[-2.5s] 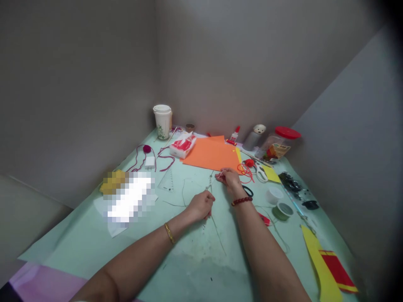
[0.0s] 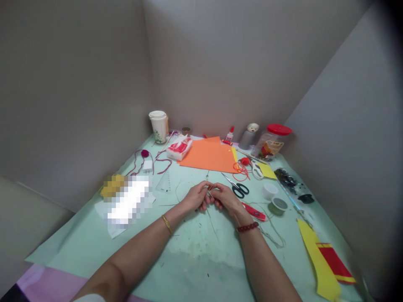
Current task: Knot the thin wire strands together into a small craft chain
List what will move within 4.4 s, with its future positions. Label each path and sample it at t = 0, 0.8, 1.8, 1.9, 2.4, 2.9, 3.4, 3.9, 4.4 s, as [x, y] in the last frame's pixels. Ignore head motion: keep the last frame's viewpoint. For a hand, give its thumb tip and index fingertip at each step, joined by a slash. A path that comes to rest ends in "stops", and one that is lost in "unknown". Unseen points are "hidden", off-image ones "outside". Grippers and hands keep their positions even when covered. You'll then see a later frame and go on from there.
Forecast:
left hand: [209, 188]/[214, 187] [209, 188]/[211, 184] [210, 187]/[212, 185] [212, 186]/[215, 189] [208, 193]/[209, 189] [210, 202]/[209, 207] [209, 203]/[209, 208] [210, 206]/[209, 213] [211, 197]/[211, 199]
right hand: [211, 195]/[209, 191] [208, 195]/[211, 197] [210, 195]/[208, 192] [209, 196]/[209, 193] [214, 191]/[215, 191] [218, 179]/[220, 178] [217, 174]/[218, 173] [228, 184]/[229, 183] [215, 184]/[212, 184]

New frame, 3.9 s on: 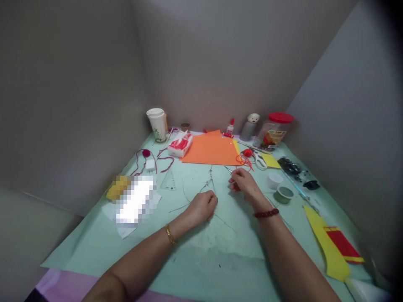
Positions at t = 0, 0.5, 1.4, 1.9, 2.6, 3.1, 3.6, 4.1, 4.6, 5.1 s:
thin green knotted cord with beads: [210, 186] [213, 180] [211, 177] stops
left hand: [216, 200]/[216, 207] [217, 191]/[217, 194] [207, 175]/[208, 177] [214, 177]/[212, 181] [216, 179]/[211, 181] [212, 181]/[210, 181] stops
right hand: [232, 177]/[233, 176] [219, 178]/[216, 178] [218, 177]/[218, 179] [219, 177]/[218, 178] [217, 178]/[217, 180] [217, 177]/[215, 179] [219, 175]/[217, 176] [217, 178]/[216, 180] stops

